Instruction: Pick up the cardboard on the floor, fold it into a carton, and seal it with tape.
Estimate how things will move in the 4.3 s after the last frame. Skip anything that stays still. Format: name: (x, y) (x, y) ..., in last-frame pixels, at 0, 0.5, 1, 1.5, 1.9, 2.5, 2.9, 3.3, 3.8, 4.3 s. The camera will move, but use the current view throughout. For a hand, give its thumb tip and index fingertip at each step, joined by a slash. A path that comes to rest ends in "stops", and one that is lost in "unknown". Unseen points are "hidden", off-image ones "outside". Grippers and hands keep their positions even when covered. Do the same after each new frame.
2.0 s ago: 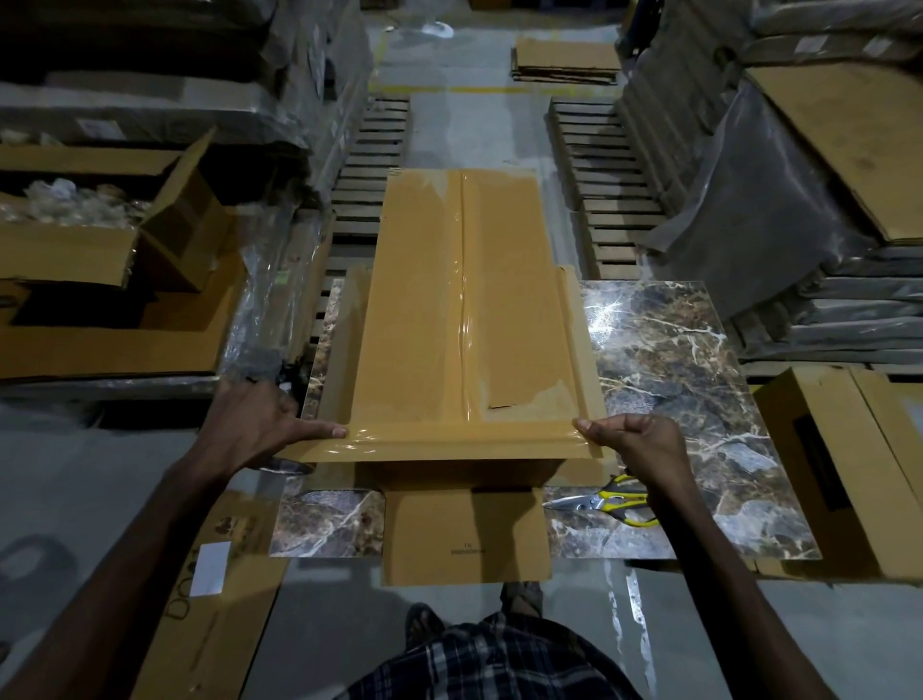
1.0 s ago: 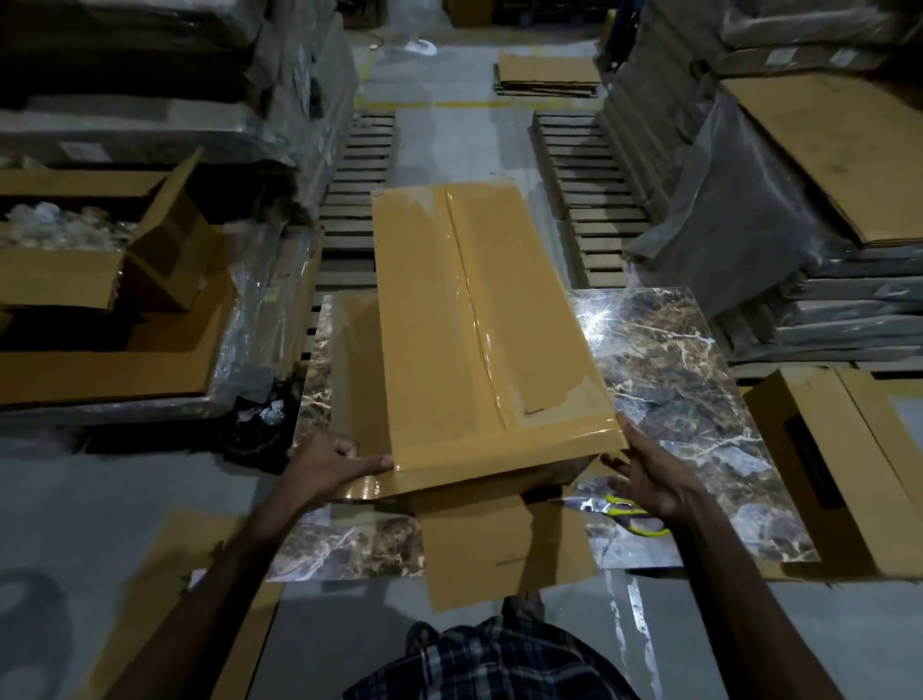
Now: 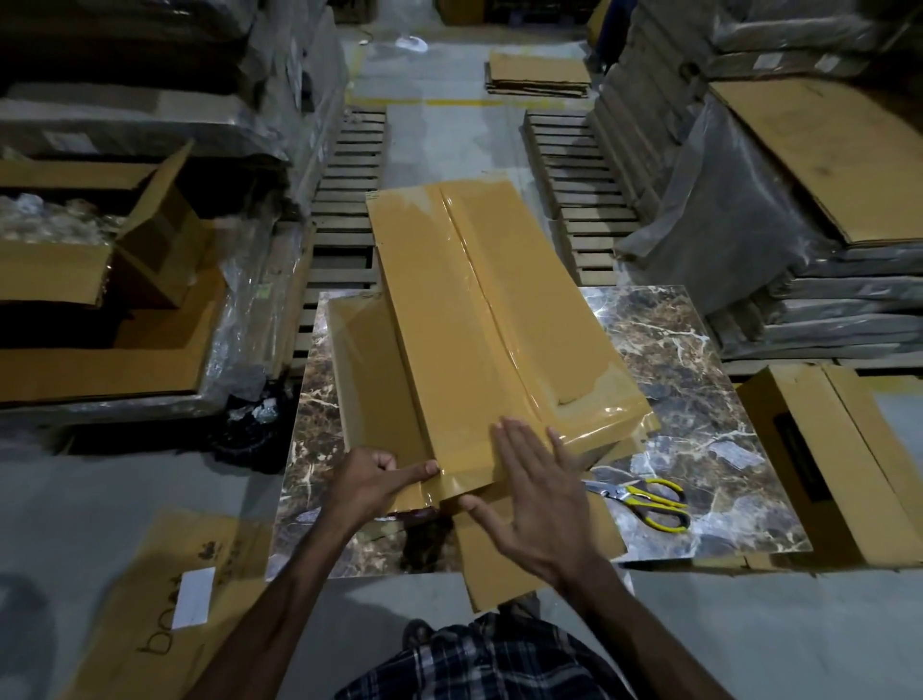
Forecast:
roll of brown packing tape: (399, 495) (402, 503) (399, 499) (394, 501) (397, 500) (390, 500) (391, 501) (390, 503) (375, 546) (397, 570)
yellow-handled scissors: (637, 499) (637, 499) (629, 491) (591, 640) (425, 625) (408, 588) (407, 566) (422, 565) (447, 584) (658, 543)
left hand: (434, 462)/(394, 484) (435, 460)/(397, 491) (418, 474)/(424, 455) (416, 468)/(426, 469) (418, 467)/(425, 470) (414, 464)/(422, 468) (413, 467)/(420, 475) (418, 468)/(420, 475) (402, 521)/(407, 524) (414, 532)/(414, 547)
right hand: (465, 492)/(500, 422) (485, 502)/(495, 446) (653, 541)/(655, 502) (560, 682)/(590, 668) (423, 658)/(447, 632) (402, 615)/(454, 626) (414, 582)/(462, 611) (424, 579)/(463, 612) (444, 598)/(493, 630) (654, 552)/(694, 585)

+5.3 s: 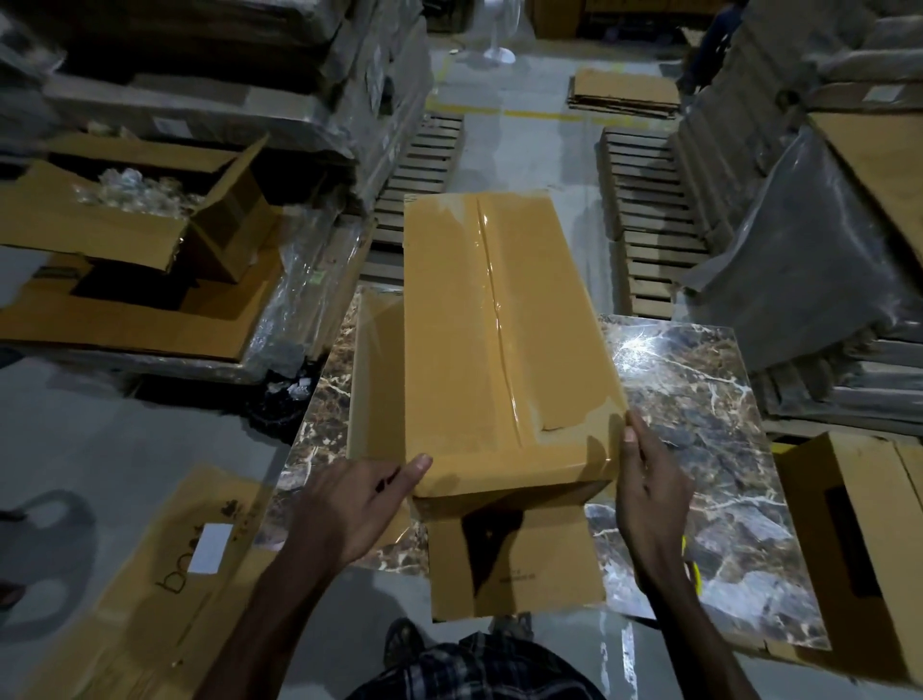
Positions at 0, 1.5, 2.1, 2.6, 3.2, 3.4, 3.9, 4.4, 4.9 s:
roll of brown packing tape: (387, 522) (384, 512) hidden hidden hidden hidden (368, 506) stops
left hand: (418, 462)/(382, 506) (437, 491)/(380, 495) (450, 485)/(380, 496) (447, 483)/(386, 497) (389, 485)/(378, 502) (397, 476)/(378, 493) (405, 480)/(391, 482) stops
right hand: (637, 431)/(634, 411) (640, 461)/(623, 438) (604, 457)/(617, 446) (483, 483)/(490, 467) (420, 484)/(433, 471) (409, 486)/(430, 470) (521, 479)/(525, 443) (624, 462)/(636, 447) (629, 458)/(642, 459)

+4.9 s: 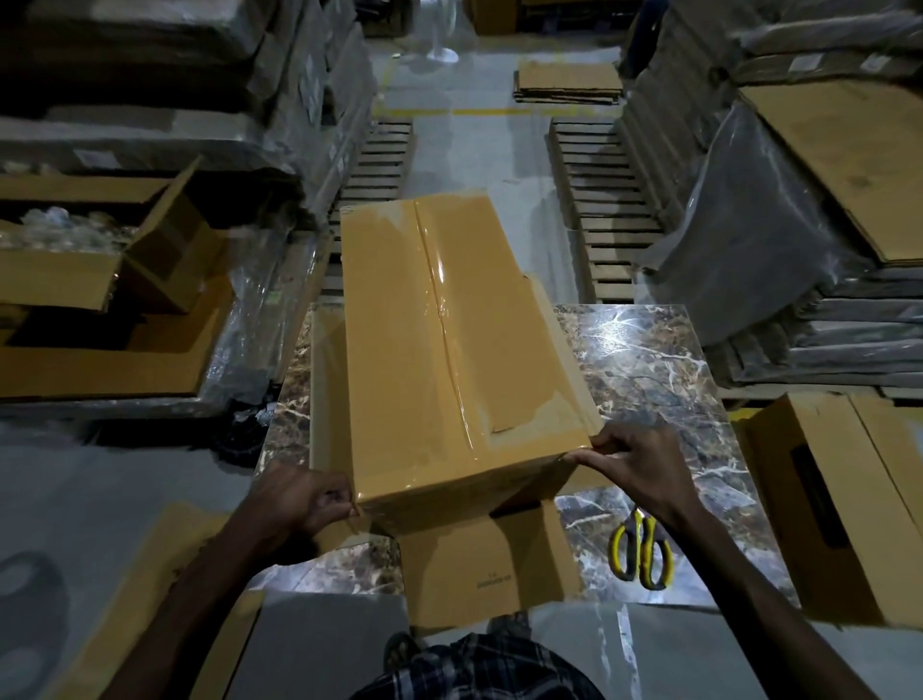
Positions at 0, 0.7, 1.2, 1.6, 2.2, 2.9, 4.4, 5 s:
brown cardboard carton: (454, 371) (448, 358) (451, 361) (451, 361) (451, 361) (451, 361) (451, 361) (407, 376)
roll of brown packing tape: (325, 534) (325, 536) (418, 571) (573, 534) (630, 527) (629, 518) (671, 491) (655, 492)
yellow-handled scissors: (639, 540) (639, 540) (639, 540) (647, 522) (674, 557) (674, 532) (724, 557) (724, 557)
left hand: (352, 502)/(337, 508) (356, 498)/(331, 516) (423, 539)/(421, 540) (580, 495)/(580, 502) (661, 502)/(647, 510) (646, 499)/(628, 485) (325, 376)/(316, 371) (369, 367)/(345, 357)
right hand: (575, 451)/(593, 450) (537, 453)/(592, 436) (600, 472)/(605, 482) (637, 543)/(657, 560) (670, 575)/(693, 574) (683, 568)/(701, 552) (653, 476)/(679, 471) (454, 319)/(506, 337)

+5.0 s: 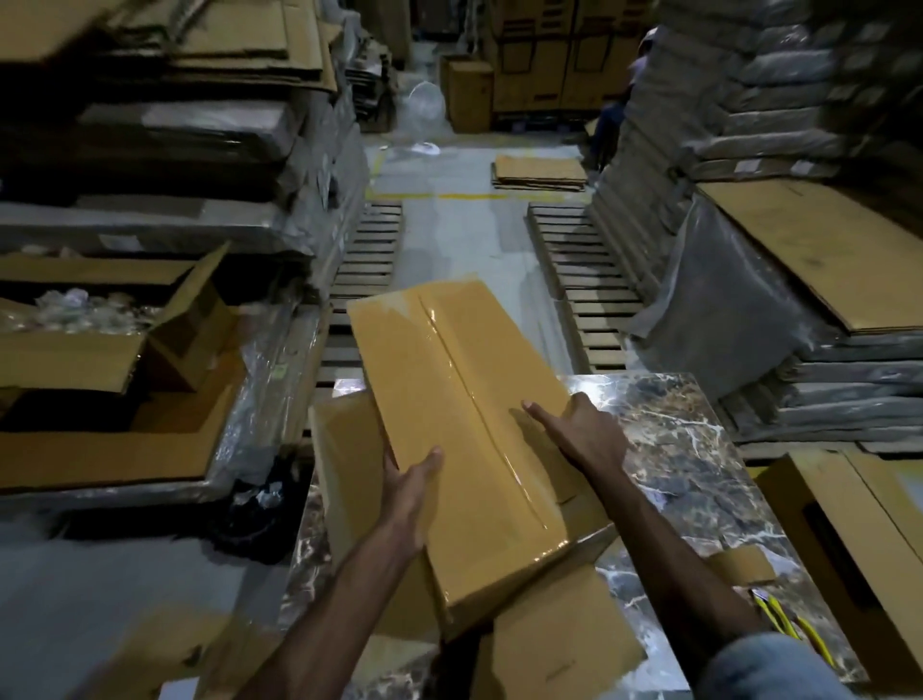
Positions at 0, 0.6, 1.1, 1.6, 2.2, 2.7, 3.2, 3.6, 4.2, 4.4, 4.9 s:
brown cardboard carton: (473, 455) (391, 481) (399, 489) (448, 454) (489, 445) (496, 449) stops
roll of brown packing tape: (736, 569) (736, 569) (736, 569) (736, 569) (736, 569) (736, 569) (759, 561) (748, 593) (701, 579) (645, 604) (497, 696)
yellow-handled scissors: (786, 623) (786, 623) (786, 623) (786, 623) (786, 623) (786, 623) (767, 603) (799, 615) (776, 557) (713, 560) (678, 624)
left hand: (441, 448)/(410, 437) (517, 514)/(523, 520) (261, 418)/(236, 405) (312, 435)/(272, 438) (431, 548)/(395, 548) (555, 518)/(534, 494) (785, 559)/(745, 529) (769, 566)/(737, 564) (722, 523)/(708, 531) (651, 541)/(647, 545) (508, 620)/(509, 622)
right hand: (525, 399)/(565, 413) (420, 402)/(429, 359) (478, 533)/(516, 480) (485, 441)/(546, 426) (553, 505)/(593, 454) (727, 513)/(744, 506) (739, 617)/(771, 614) (773, 602)/(783, 607) (758, 555)/(754, 553) (696, 566)/(689, 548) (677, 588)/(681, 617)

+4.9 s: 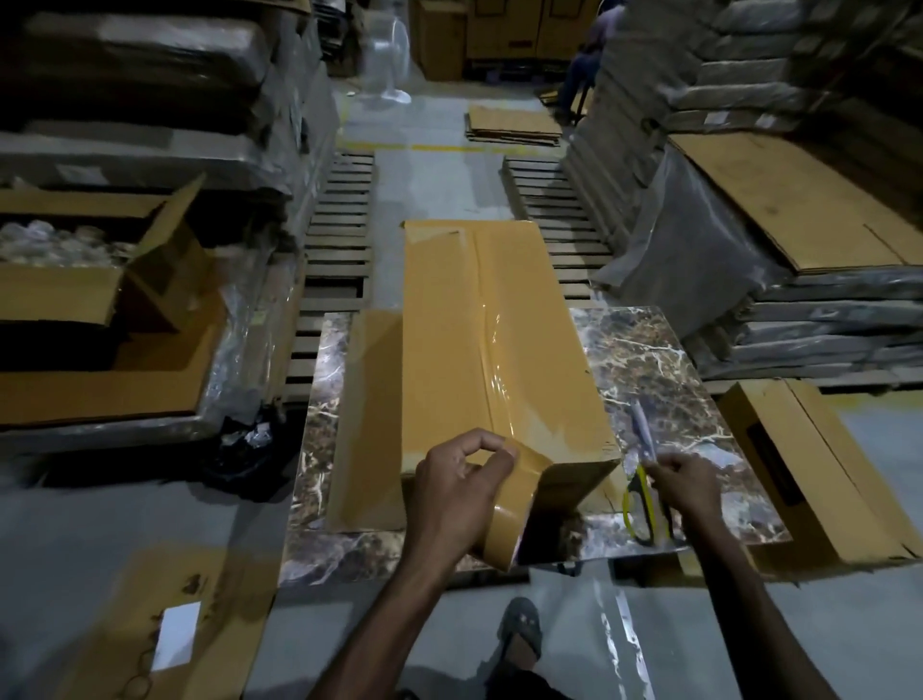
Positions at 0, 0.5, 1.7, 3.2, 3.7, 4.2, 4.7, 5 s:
roll of brown packing tape: (508, 505) (524, 482) (530, 484) (334, 479) (338, 479) (340, 485) (360, 485) (364, 484)
yellow-handled scissors: (645, 483) (648, 510) (696, 507) stops
left hand: (517, 445)/(516, 454) (536, 423)/(532, 435) (581, 482)/(510, 428) (392, 451)/(327, 471) (398, 449)/(328, 473) (389, 458)/(332, 475) (394, 461)/(343, 473) (396, 456)/(344, 472)
right hand: (644, 459)/(647, 479) (641, 502)/(649, 505) (540, 450)/(550, 458) (633, 447)/(635, 455) (621, 445)/(622, 451) (617, 451)/(616, 453) (614, 449)/(617, 456) (620, 456)/(622, 461)

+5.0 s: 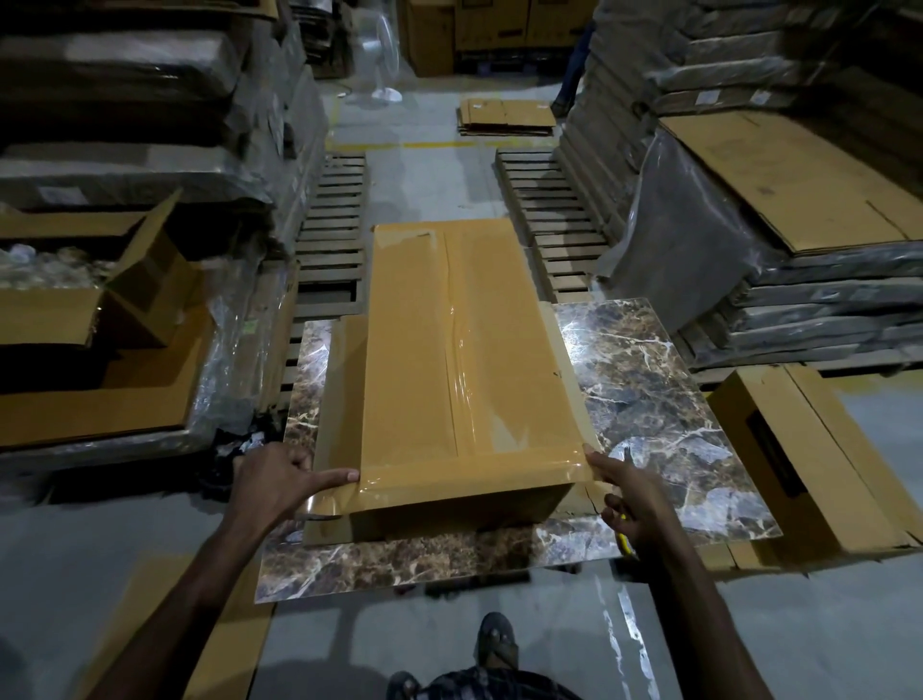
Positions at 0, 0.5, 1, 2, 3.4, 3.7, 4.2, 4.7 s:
brown cardboard carton: (459, 365) (459, 365) (491, 359) stops
roll of brown packing tape: (323, 499) (326, 499) (407, 503) (398, 510) (405, 506) (393, 508) (382, 512) (384, 510)
yellow-handled scissors: (626, 531) (626, 531) (626, 531) (626, 531) (628, 491) (613, 536) (421, 619) (396, 587)
left hand: (352, 471)/(300, 489) (355, 474)/(303, 487) (438, 472)/(389, 499) (419, 466)/(385, 503) (425, 495)/(425, 474) (426, 491)/(422, 492) (414, 490)/(410, 500) (415, 489)/(412, 497)
right hand: (588, 460)/(591, 465) (588, 453)/(589, 432) (599, 439)/(615, 410) (424, 516)/(438, 455) (603, 498)/(627, 525) (591, 557)/(601, 588) (403, 627)/(461, 659) (389, 590)/(427, 629)

